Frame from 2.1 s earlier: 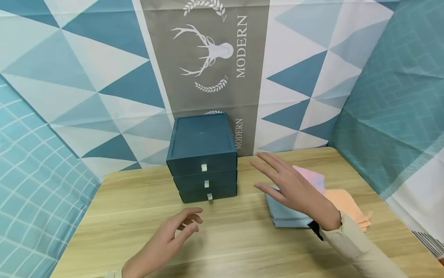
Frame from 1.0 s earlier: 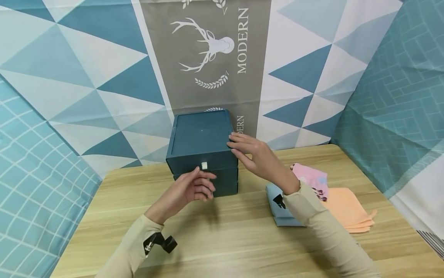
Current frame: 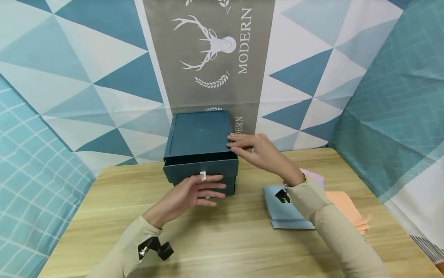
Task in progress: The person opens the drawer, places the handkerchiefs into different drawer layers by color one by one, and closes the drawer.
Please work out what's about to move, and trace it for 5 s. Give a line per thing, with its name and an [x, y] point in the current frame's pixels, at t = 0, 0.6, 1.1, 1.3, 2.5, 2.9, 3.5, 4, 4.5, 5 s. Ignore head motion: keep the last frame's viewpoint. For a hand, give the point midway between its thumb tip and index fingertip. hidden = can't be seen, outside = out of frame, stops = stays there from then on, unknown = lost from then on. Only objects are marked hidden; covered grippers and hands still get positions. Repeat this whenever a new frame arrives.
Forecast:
dark teal drawer with white tab: [201, 169] [202, 177] [204, 187] [204, 188] stops
pink patterned handkerchief: [314, 178] [314, 178] [314, 178] [314, 178] [314, 178] [314, 178] [314, 178] [314, 178] [300, 184] [300, 183]
left hand: [211, 176] [212, 193] [215, 212] [216, 217] [212, 225] [211, 225] [212, 226] stops
right hand: [227, 148] [226, 148] [226, 148] [226, 148] [256, 160] [276, 170] [306, 170] [307, 174] [311, 178] [308, 175]

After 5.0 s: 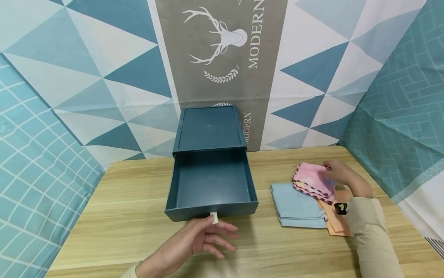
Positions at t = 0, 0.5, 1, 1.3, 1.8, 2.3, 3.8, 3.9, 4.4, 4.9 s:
pink patterned handkerchief: [314, 181] [315, 180] [315, 178] [315, 176] [315, 170] [311, 165] [282, 140] [278, 137] [250, 132] hidden
right hand: [319, 173] [321, 168] [320, 164] [320, 162] [320, 158] [317, 154] [312, 134] [308, 133] [291, 132] [278, 138]

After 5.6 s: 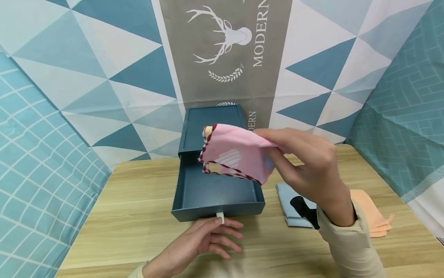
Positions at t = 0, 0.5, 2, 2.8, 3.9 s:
dark teal drawer with white tab: [218, 192] [217, 198] [218, 210] stops
pink patterned handkerchief: [238, 154] [216, 163] [219, 182] [221, 183] [228, 161]
right hand: [258, 143] [233, 152] [219, 165] [219, 161] [234, 135]

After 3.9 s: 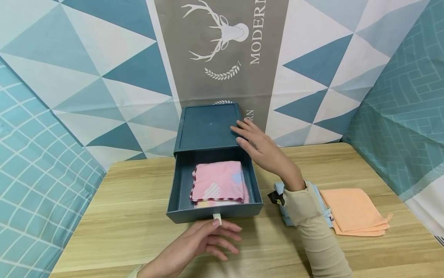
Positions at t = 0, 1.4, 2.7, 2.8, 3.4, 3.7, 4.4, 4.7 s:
dark teal drawer with white tab: [215, 210] [215, 210] [215, 186] [214, 184] [213, 169] [213, 162] [213, 158] [212, 158]
left hand: [226, 225] [228, 221] [224, 194] [224, 191] [222, 176] [221, 168] [221, 167] [216, 177]

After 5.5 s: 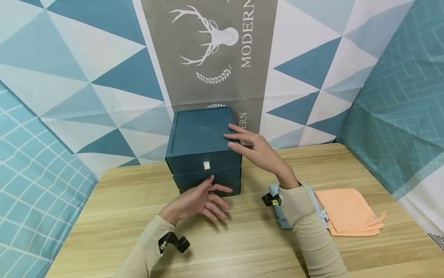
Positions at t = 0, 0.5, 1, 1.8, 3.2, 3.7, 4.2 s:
dark teal drawer with white tab: [205, 178] [207, 178] [207, 178] [208, 185] [210, 201] [212, 211] [213, 212]
left hand: [218, 186] [219, 183] [220, 184] [222, 197] [225, 229] [230, 251] [230, 253]

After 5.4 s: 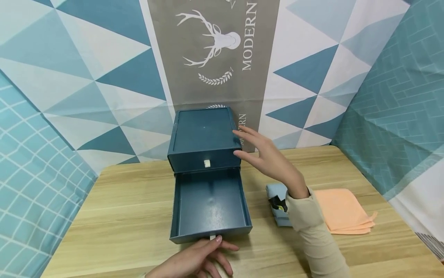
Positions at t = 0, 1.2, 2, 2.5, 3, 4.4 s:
light blue handkerchief: [283, 205] [283, 205] [283, 205] [293, 208] [291, 205] [292, 195]
right hand: [231, 143] [271, 174] [286, 178] [292, 187] [290, 182] [290, 172]

